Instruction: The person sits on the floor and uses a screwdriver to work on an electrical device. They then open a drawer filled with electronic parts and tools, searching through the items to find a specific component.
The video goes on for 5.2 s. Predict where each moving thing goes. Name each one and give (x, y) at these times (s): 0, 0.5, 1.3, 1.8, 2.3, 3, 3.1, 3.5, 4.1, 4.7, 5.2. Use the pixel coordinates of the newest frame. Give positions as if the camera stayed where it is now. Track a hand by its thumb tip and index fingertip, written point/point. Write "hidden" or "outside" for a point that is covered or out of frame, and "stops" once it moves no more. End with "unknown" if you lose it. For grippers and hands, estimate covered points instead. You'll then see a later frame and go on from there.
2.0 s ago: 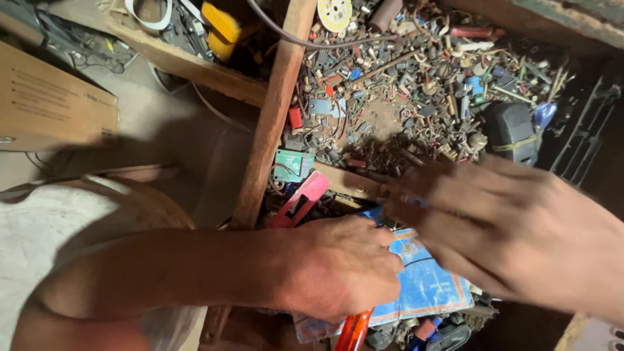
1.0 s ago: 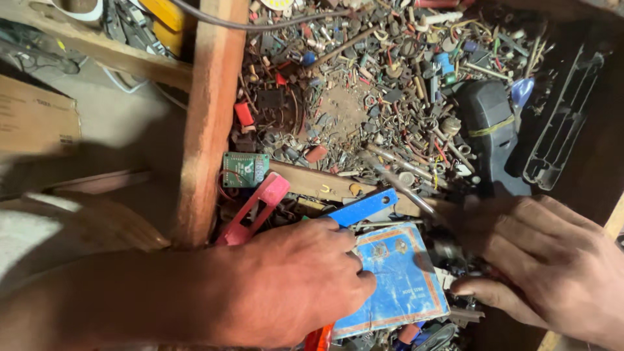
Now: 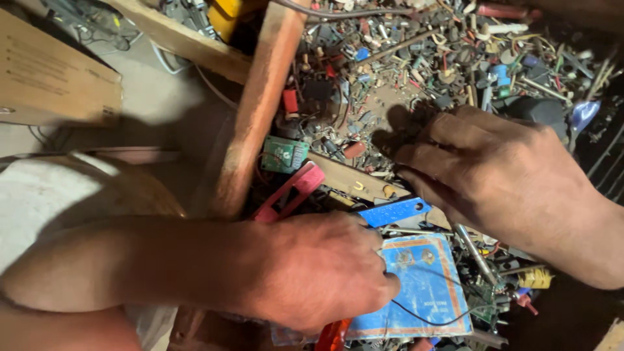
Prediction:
dark gray plastic device with rubber band: (538, 115) (538, 115) (538, 115) (538, 115) (538, 115) (538, 115) (538, 115) (538, 115) (538, 115) (528, 225) (468, 262)
red-handled screwdriver: (332, 335) (335, 336) (334, 330) (337, 330) (332, 324) (334, 328) (360, 333) (404, 312) (431, 273) stops
worn blue packet with orange border: (414, 288) (414, 288) (414, 288) (414, 288) (414, 288) (414, 288) (421, 296) (373, 323) (365, 316) stops
flat blue strip with hole: (394, 212) (394, 212) (394, 212) (394, 212) (394, 212) (394, 212) (394, 205) (373, 179) hidden hidden hidden
thick metal rod: (472, 249) (472, 249) (472, 249) (472, 249) (472, 249) (469, 247) (464, 249) (452, 278) (435, 320) stops
left hand: (342, 304)/(352, 289) (333, 312)/(350, 291) (333, 303)/(356, 290) (336, 299)/(351, 288) (339, 313)/(354, 290) (344, 320)/(353, 294) (371, 329)/(363, 293) (376, 293)/(367, 258) (399, 251)/(417, 203) (408, 215)/(378, 202) (423, 154)/(411, 148)
right hand: (413, 179)/(408, 156) (427, 167)/(428, 155) (477, 164)/(462, 177) (451, 161)/(437, 112) (451, 227)/(483, 154) (476, 273)/(489, 236) (474, 287)/(475, 242) outside/(442, 328) (525, 261)/(561, 230) (509, 273)/(558, 223) (493, 305)/(512, 255)

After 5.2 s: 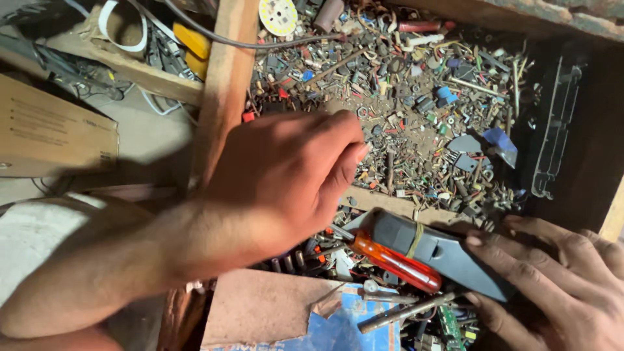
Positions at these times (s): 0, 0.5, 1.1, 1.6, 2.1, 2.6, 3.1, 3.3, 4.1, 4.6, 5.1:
dark gray plastic device with rubber band: (437, 252) (436, 276) (449, 282) stops
long black ribbed plastic housing: (556, 127) (556, 127) (556, 127) (556, 127) (450, 65) (413, 85) (401, 52) (404, 30) (410, 26) stops
left hand: (359, 152)/(349, 148) (330, 254)/(392, 200) (360, 313)/(430, 234) (480, 238)/(540, 195) (443, 126)/(447, 118) (490, 259)/(497, 229) (393, 141)/(395, 140) (420, 102)/(425, 99) (443, 152)/(431, 150) (459, 154)/(442, 154) (462, 168)/(441, 167)
right hand: (474, 293)/(481, 241) (480, 313)/(472, 277) (522, 299)/(514, 288) (570, 320)/(542, 309) (571, 327)/(546, 321) (568, 327)/(554, 328) (588, 344)/(566, 343) (570, 334)/(563, 341) (561, 350)/(577, 350) outside outside

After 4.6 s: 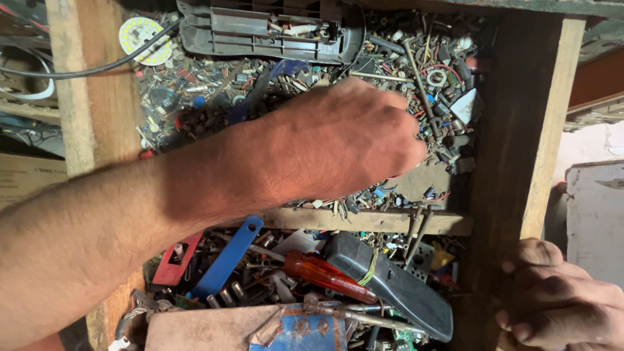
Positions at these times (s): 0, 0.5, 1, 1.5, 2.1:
left hand: (388, 144)/(370, 148) (391, 159)/(369, 162) (409, 120)/(431, 110) (370, 230)/(344, 207) (393, 120)/(387, 62)
right hand: (522, 339)/(534, 333) (516, 335)/(533, 333) (544, 334)/(527, 332) (547, 343)/(519, 332) (517, 329)/(526, 332)

